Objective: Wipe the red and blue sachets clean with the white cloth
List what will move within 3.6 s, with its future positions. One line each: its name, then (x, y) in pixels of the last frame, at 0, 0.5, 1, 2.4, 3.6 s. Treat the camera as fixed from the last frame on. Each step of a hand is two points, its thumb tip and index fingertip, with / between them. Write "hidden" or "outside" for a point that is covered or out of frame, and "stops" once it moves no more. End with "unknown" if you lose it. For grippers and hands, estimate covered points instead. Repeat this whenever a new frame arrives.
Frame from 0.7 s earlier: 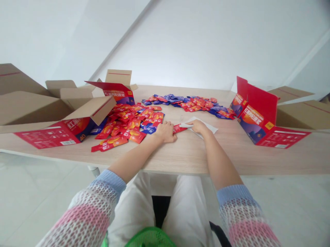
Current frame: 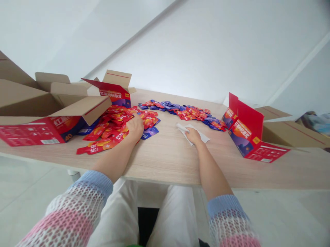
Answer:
white cloth: (191, 134) (191, 135) (185, 133) (183, 134) (179, 149)
left hand: (140, 120)/(137, 116) (157, 130)/(157, 123) (160, 132)/(161, 119) (172, 141)/(174, 139) (172, 127)/(174, 128)
right hand: (186, 132)/(184, 129) (182, 133)/(182, 129) (174, 130)/(176, 124) (202, 125)/(203, 124) (174, 140)/(176, 133)

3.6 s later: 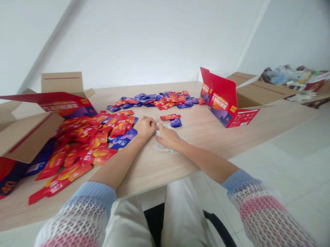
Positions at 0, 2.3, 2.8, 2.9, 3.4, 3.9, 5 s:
white cloth: (165, 144) (177, 130) (162, 136) (161, 138) (164, 137) (169, 135) (162, 138)
red sachet: (170, 117) (155, 132) hidden hidden hidden (149, 135) hidden
left hand: (151, 123)/(154, 123) (158, 139)/(143, 122) unknown
right hand: (157, 137)/(157, 129) (157, 130)/(160, 124) (156, 131)/(157, 129) (152, 133)/(153, 133) (154, 138)/(157, 139) (160, 131)/(161, 131) (152, 139)/(151, 139)

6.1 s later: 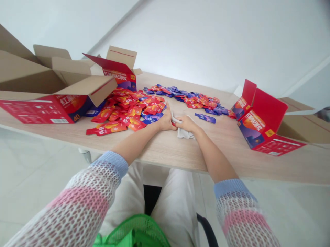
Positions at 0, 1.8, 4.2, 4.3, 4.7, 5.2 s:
white cloth: (184, 130) (187, 132) (199, 129) (194, 131) (187, 128) (186, 129)
right hand: (175, 125)/(173, 125) (178, 130)/(171, 127) (191, 120)/(189, 117) (185, 122)/(184, 118) (175, 122)/(174, 122) (174, 127)/(175, 129)

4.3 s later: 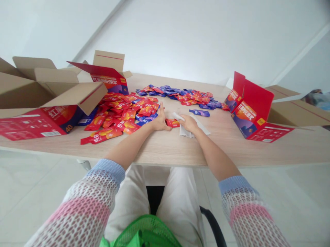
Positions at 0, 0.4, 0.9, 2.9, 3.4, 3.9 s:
white cloth: (190, 127) (183, 125) (182, 126) (183, 128) (191, 125) (181, 124)
right hand: (180, 120)/(179, 116) (170, 121)/(170, 121) (170, 126)/(171, 128) (175, 127)/(178, 127) (183, 119)/(185, 120) (170, 124)/(167, 120)

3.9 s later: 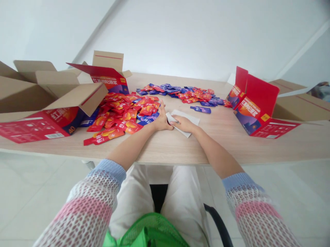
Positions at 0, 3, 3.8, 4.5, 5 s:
white cloth: (183, 122) (181, 126) (197, 110) (176, 122) (182, 118)
red sachet: hidden (170, 126) (177, 116) (173, 120) (170, 123)
right hand: (172, 122)/(168, 119) (170, 119)/(176, 125) (210, 104)/(204, 105) (163, 128)/(164, 114) (173, 119)/(173, 113)

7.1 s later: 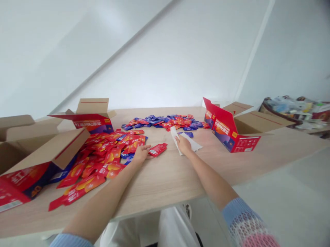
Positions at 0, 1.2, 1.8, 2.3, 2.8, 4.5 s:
white cloth: (186, 142) (167, 147) (178, 143) (177, 146) (166, 150) hidden
right hand: (175, 137)/(175, 135) (158, 148)/(157, 150) (166, 144)/(168, 142) (163, 149)/(163, 145) (158, 152)/(163, 159) unknown

